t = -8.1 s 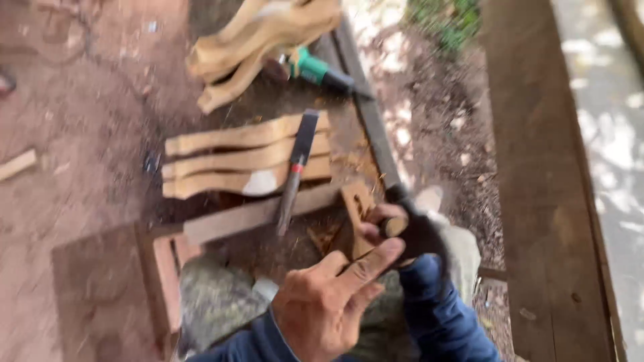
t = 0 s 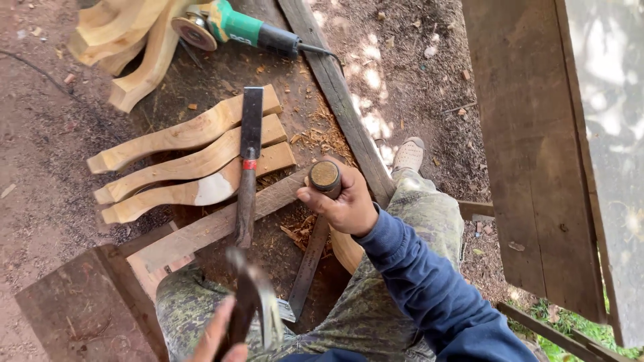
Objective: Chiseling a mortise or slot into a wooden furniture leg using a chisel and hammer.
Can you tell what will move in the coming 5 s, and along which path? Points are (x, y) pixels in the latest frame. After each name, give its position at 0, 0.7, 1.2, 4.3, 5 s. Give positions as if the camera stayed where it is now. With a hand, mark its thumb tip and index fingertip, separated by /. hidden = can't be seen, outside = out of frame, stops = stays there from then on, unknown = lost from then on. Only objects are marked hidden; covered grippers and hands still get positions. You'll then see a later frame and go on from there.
claw hammer: hidden (321, 203) (335, 202) hidden (346, 306)
narrow chisel with round dark handle: (324, 178) (337, 199) (346, 214) (350, 227) (355, 226)
right hand: (299, 195)/(313, 191) (318, 211)/(315, 182) (329, 216)/(331, 199) (312, 241)/(334, 233) (323, 233)/(334, 230)

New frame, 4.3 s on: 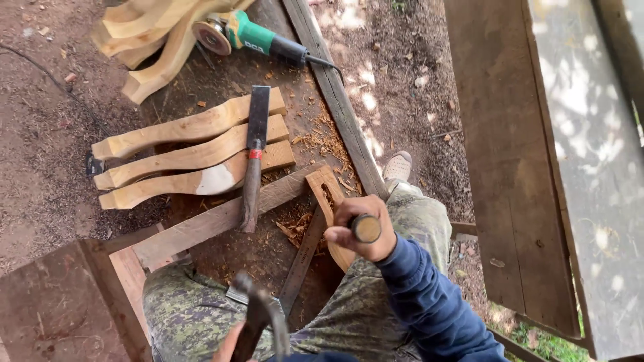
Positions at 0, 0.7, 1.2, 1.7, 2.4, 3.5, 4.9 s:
claw hammer: hidden (377, 269) (349, 249) (294, 278) (258, 258) (258, 259) (264, 253)
narrow chisel with round dark handle: (360, 226) (361, 231) (367, 253) (344, 217) (314, 185) (383, 169) (349, 206)
right hand: (325, 237)/(345, 233) (330, 237)/(341, 235) (331, 239)/(335, 217) (314, 226)/(330, 223) (294, 220)/(308, 211) (394, 187)/(379, 167) (341, 218)/(346, 217)

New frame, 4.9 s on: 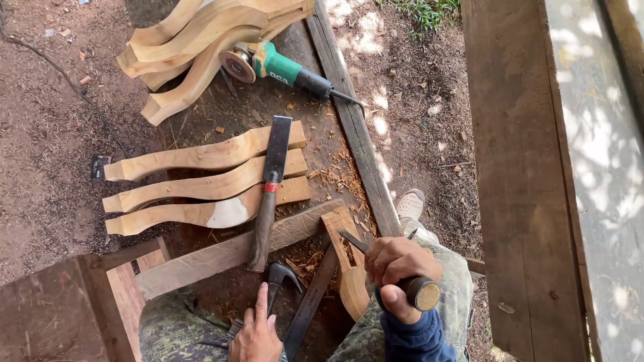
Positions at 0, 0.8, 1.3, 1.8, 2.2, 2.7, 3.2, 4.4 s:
claw hammer: (275, 282) (276, 279) (277, 279) (279, 276) (333, 308) outside (380, 340) (402, 357)
narrow chisel with round dark handle: (394, 274) (374, 284) (370, 270) (364, 265) (380, 276) (378, 271) (357, 299) hidden
left hand: (274, 317)/(261, 281) (275, 313)/(263, 278) (277, 314)/(265, 280) (275, 315)/(265, 281) outside/(303, 322) outside outside/(369, 337) outside
right hand: (387, 291)/(388, 283) (357, 300)/(365, 289) (357, 289)/(363, 281) (347, 274)/(357, 271) (347, 271)/(356, 265) (343, 264)/(355, 269) (342, 277)/(352, 280) (316, 234)/(328, 238)

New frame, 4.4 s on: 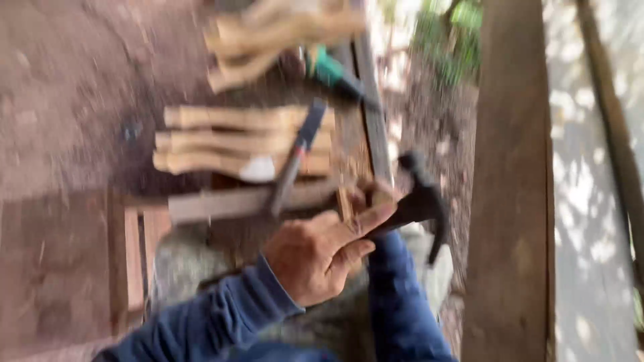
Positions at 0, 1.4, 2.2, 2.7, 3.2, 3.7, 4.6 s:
claw hammer: (411, 209) (278, 257) (271, 256) (278, 257) (274, 255) stops
narrow chisel with round dark handle: hidden (373, 210) (439, 189) (436, 206) (418, 217) (415, 216) (407, 218)
left hand: (363, 257)/(381, 213) (282, 265)/(268, 252) (275, 268)/(259, 253) (282, 267)/(266, 254) (277, 267)/(261, 252) stops
right hand: (345, 186)/(353, 191) (352, 197)/(358, 202) (438, 198)/(430, 203) (433, 202)/(428, 209) (424, 224)/(418, 232) (417, 220)/(411, 230) (408, 223)/(405, 230)

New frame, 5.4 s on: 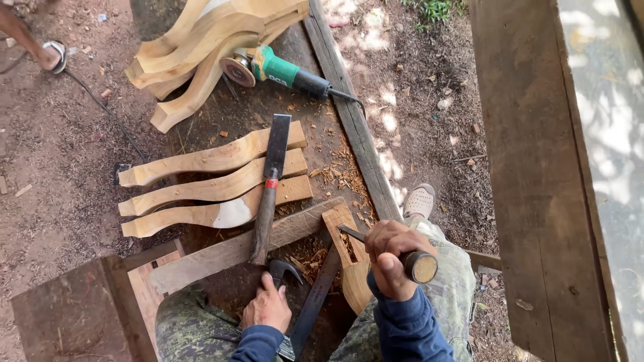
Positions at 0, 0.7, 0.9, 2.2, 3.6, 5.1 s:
claw hammer: (277, 274) (277, 272) (278, 271) (277, 270) (417, 324) outside
narrow chisel with round dark handle: (394, 254) (394, 258) (394, 256) (386, 253) (382, 272) (360, 246)
left hand: (282, 285)/(264, 273) (283, 284)/(266, 273) (283, 283)/(266, 273) (283, 283)/(265, 271) outside/(425, 348) outside
right hand: (386, 259)/(387, 257) (389, 264)/(390, 262) (385, 260)/(387, 260) (382, 263)/(383, 260) (351, 260)/(359, 260) (327, 227)/(338, 232)

